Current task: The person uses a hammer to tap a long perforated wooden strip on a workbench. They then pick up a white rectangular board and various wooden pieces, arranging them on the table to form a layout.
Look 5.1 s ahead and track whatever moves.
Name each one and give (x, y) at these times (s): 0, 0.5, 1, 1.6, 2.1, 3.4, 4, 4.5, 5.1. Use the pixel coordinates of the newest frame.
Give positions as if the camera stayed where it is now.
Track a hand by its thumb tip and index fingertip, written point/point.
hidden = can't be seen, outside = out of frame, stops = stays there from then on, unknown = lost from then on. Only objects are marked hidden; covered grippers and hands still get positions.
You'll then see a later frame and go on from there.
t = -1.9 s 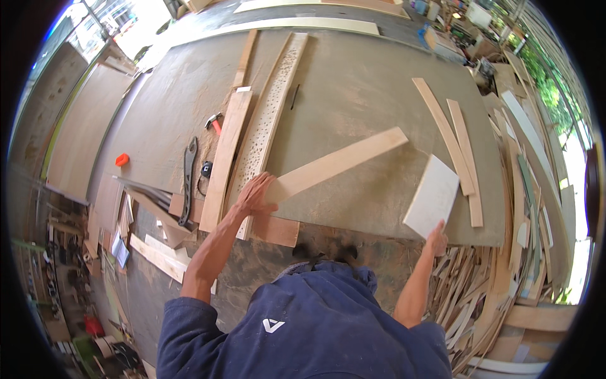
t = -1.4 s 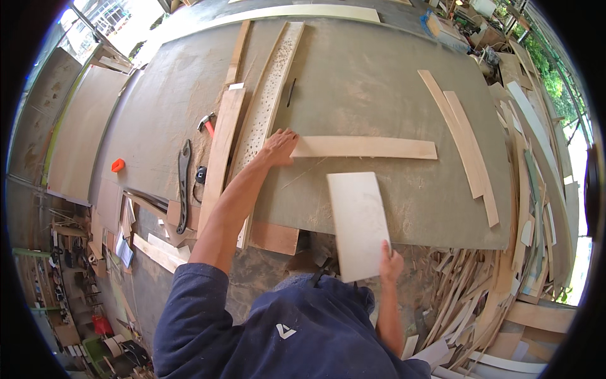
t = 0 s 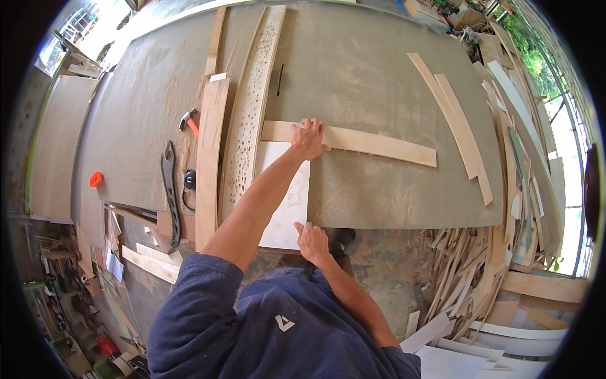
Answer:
long light wooden strip: (352, 140) (352, 137) (353, 137) (351, 121) (350, 109) (355, 93) (358, 99) (361, 123) (257, 150)
white rectangular board: (284, 197) (284, 195) (285, 191) (285, 172) (285, 156) (287, 135) (287, 143) (291, 178) (392, 188)
left hand: (329, 148)/(319, 125) (328, 145)/(318, 122) (329, 146)/(319, 124) (328, 129)/(318, 109) (326, 117)/(316, 100) (327, 99)/(317, 87) (327, 106)/(319, 90) (326, 121)/(325, 109) (230, 221)/(222, 203)
right hand: (296, 222)/(306, 233) (293, 221)/(311, 219) (280, 246)/(290, 203) (282, 227)/(290, 184) (283, 208)/(290, 168) (284, 185)/(292, 145) (283, 193)/(292, 153) (293, 230)/(302, 190) (385, 237)/(404, 206)

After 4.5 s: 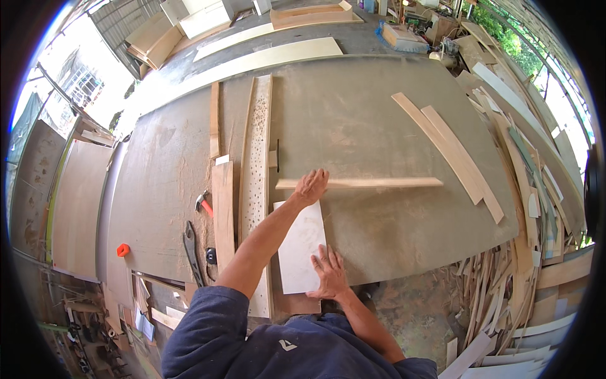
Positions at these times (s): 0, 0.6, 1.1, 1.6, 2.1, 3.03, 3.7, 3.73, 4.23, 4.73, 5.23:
long light wooden strip: (360, 183) (264, 230) (264, 229) (262, 197) (264, 178) (288, 210) (372, 205) (373, 205) (402, 215) (432, 215) (438, 212)
white rectangular board: (302, 246) (399, 238) (400, 236) stops
small wooden offcut: (273, 159) (273, 159) (273, 159) (280, 140) (295, 159) (307, 157) (410, 146) (412, 146) (417, 148) (422, 150) (422, 150)
left hand: (327, 188)/(324, 177) (249, 291)/(241, 277) (256, 279)/(247, 266) (251, 230)/(248, 225) (247, 213)/(244, 205) (279, 251)/(274, 244) (355, 230)/(349, 217) (357, 230)/(351, 217) (397, 247)/(383, 236) (443, 246)/(421, 242) (448, 231)/(430, 238)
right hand: (310, 292)/(314, 256) (398, 285)/(412, 253) (398, 283)/(413, 250) (397, 282)/(413, 250) (395, 283)/(411, 250) (391, 282)/(408, 250) (415, 276)/(427, 258) (420, 278)/(431, 262) (465, 301)/(464, 301) (506, 242)/(508, 238) (503, 236)/(506, 234)

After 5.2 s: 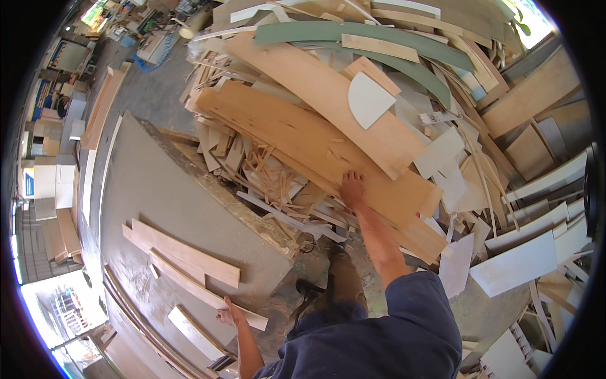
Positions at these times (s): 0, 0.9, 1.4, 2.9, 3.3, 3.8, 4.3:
long light wooden strip: (203, 294) (195, 301) (199, 298) (203, 373) (194, 372) (180, 375) (171, 366)
pair of small wooden blocks: hidden hidden (426, 170) (170, 280) stops
left hand: (226, 295)/(220, 310) (215, 311)/(210, 320) (225, 304)/(216, 317) (231, 376)/(226, 378) (219, 376)/outside (194, 377)/outside (197, 375)/(194, 378)
right hand: (343, 183)/(348, 174) (423, 132)/(438, 130) (444, 159)/(434, 159) (211, 290)/(208, 275) (212, 289)/(209, 277) (217, 286)/(218, 276) (216, 261)/(215, 247)

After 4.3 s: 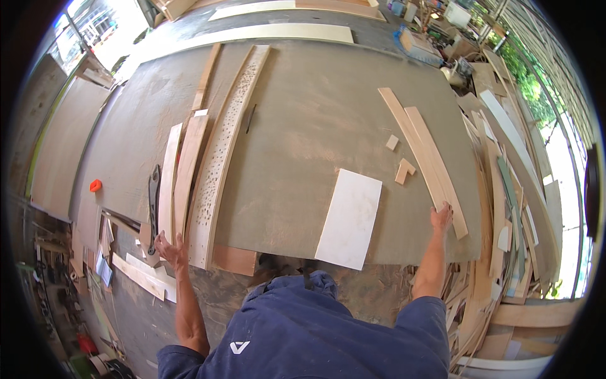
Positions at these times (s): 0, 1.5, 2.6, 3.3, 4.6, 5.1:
long light wooden strip: (417, 147) (291, 235) (299, 203) (313, 166) (312, 161) (314, 152)
white rectangular board: (349, 219) (349, 219) (406, 231) (318, 231) (244, 203) (244, 193)
left hand: (177, 235)/(162, 231) (251, 244)/(251, 214) (270, 215)/(270, 185) (281, 171)/(286, 153) (294, 168)/(283, 150) (294, 159)/(284, 143)
right hand: (433, 207)/(445, 202) (368, 258)/(372, 233) (380, 258)/(415, 244) (314, 283)/(333, 248) (239, 256)/(241, 225) (239, 245)/(242, 215)

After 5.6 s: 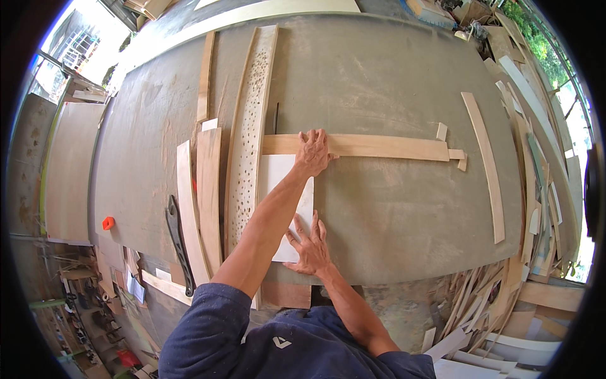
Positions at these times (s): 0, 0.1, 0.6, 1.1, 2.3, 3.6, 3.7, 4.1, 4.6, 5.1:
long light wooden strip: (358, 146) (357, 144) (358, 136) (358, 125) (217, 165) (250, 156) (259, 148) (283, 165) (319, 178) (307, 209)
white rectangular board: (287, 208) (286, 206) (287, 196) hidden (286, 206) (281, 206) (283, 203) (286, 209) (282, 195) (278, 198)
small wooden offcut: hidden hidden hidden (270, 124) (270, 124) (294, 103) (307, 104) (325, 113) (385, 127) (445, 163)
left hand: (335, 156)/(322, 137) (335, 155)/(322, 136) (334, 144)/(322, 127) (334, 136)/(320, 119) (205, 246)/(200, 230) (250, 178)/(249, 154) (261, 168)/(264, 147) (285, 196)/(286, 164) (318, 212)/(324, 179) (300, 278)/(290, 246)
right hand: (288, 263)/(287, 229) (288, 261)/(286, 227) (289, 252)/(287, 217) unknown

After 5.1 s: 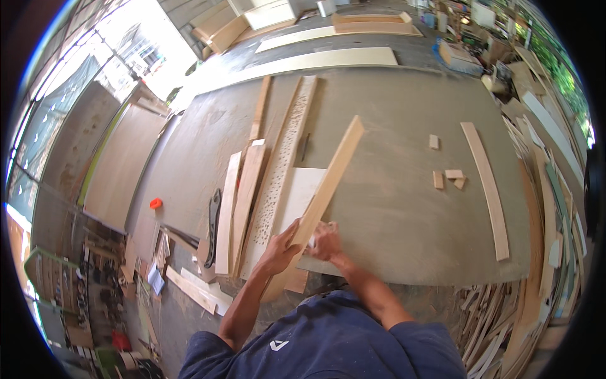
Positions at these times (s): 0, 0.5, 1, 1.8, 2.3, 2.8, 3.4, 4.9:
long light wooden strip: (318, 206) (244, 244) (232, 206) (235, 199) stops
long light wooden strip: (490, 189) (490, 189) (490, 189) (490, 183) (483, 181) (374, 201) (365, 190) (363, 189)
white rectangular board: (300, 199) (307, 209) (336, 229) (381, 245) (406, 246) (401, 248) (367, 250) (324, 221)
left hand: (298, 248)/(296, 220) (246, 288)/(238, 268) (222, 222)/(214, 216) (353, 260)/(336, 235) (373, 276)/(373, 243) (383, 276)/(392, 241) (344, 276)/(349, 245) (301, 243)/(304, 218)
right hand: (307, 241)/(314, 231) (318, 202)/(329, 165) (356, 234)/(380, 206) (492, 244)/(511, 239) (492, 253)/(506, 236) (442, 227)/(439, 201) (428, 206)/(427, 183) (333, 250)/(348, 218)

